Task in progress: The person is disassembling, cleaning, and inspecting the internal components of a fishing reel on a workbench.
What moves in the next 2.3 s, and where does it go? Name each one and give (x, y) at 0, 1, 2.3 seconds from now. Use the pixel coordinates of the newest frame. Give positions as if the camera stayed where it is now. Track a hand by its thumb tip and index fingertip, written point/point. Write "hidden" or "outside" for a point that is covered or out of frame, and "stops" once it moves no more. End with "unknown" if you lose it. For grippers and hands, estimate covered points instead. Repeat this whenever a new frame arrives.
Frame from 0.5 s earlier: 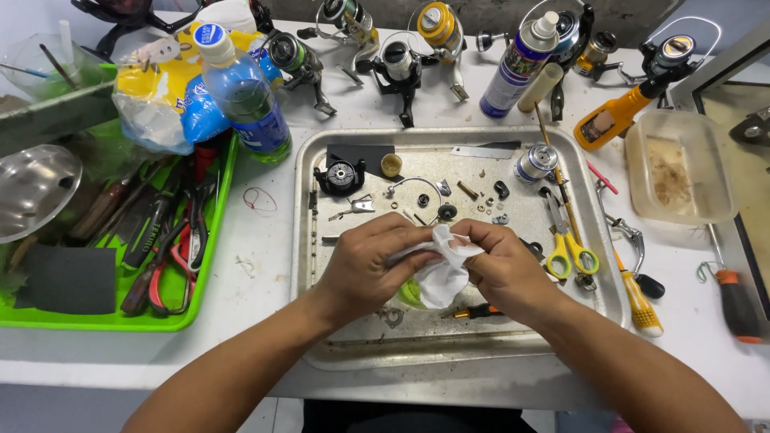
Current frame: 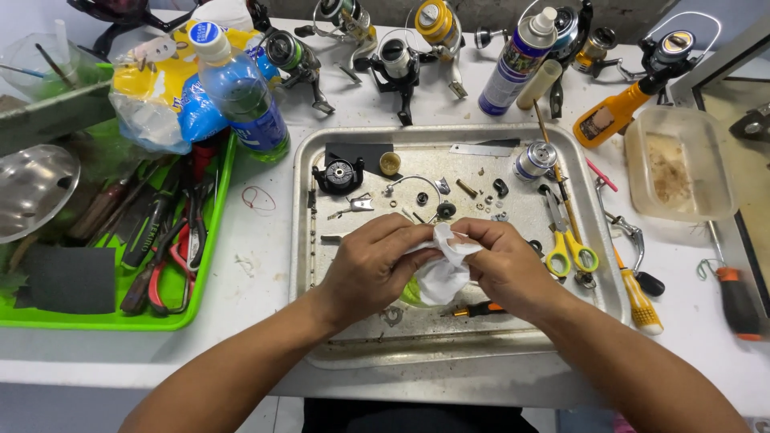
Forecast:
white cleaning tissue: (443, 267) (449, 265) (456, 285)
left hand: (435, 248)/(443, 232) (426, 252)/(433, 251) (440, 264)/(444, 254)
right hand: (444, 241)/(439, 251) (455, 228)/(440, 231) (443, 267)/(443, 263)

